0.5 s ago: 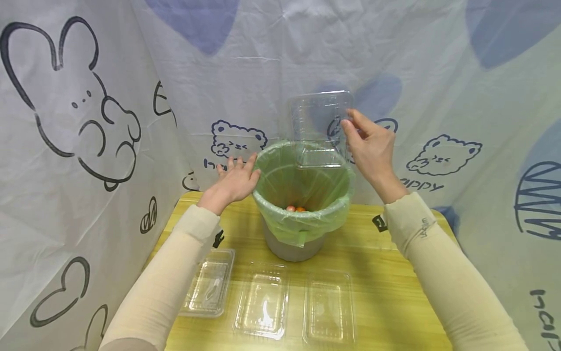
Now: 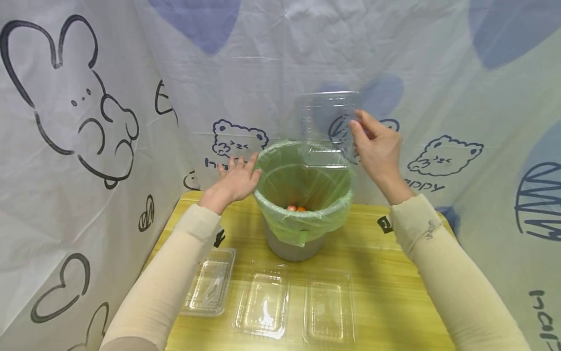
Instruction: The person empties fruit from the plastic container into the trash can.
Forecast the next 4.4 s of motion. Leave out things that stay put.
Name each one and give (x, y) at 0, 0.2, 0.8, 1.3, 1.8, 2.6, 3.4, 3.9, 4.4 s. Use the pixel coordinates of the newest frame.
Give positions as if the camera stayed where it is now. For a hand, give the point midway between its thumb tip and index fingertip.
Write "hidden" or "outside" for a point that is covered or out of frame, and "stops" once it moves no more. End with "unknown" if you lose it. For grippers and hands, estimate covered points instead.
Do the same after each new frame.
clear plastic container: (329, 130) (339, 130) (369, 135) (394, 160) (396, 203) (390, 262) (385, 291) stops
right hand: (346, 120) (355, 119) (386, 125) (410, 154) (413, 191) (403, 246) (397, 274) (398, 277) (408, 267)

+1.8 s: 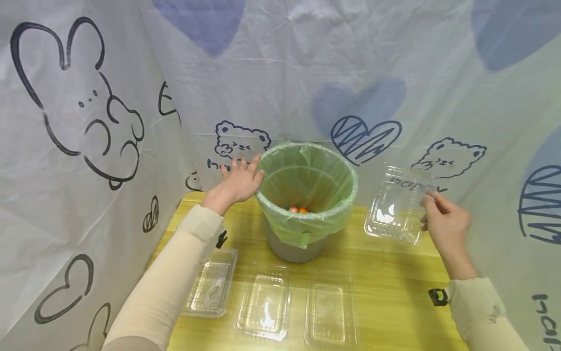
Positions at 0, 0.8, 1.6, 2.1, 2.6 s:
clear plastic container: (400, 205) (394, 265) (388, 294) stops
right hand: (416, 193) (407, 249) (400, 276) (401, 279) (412, 270)

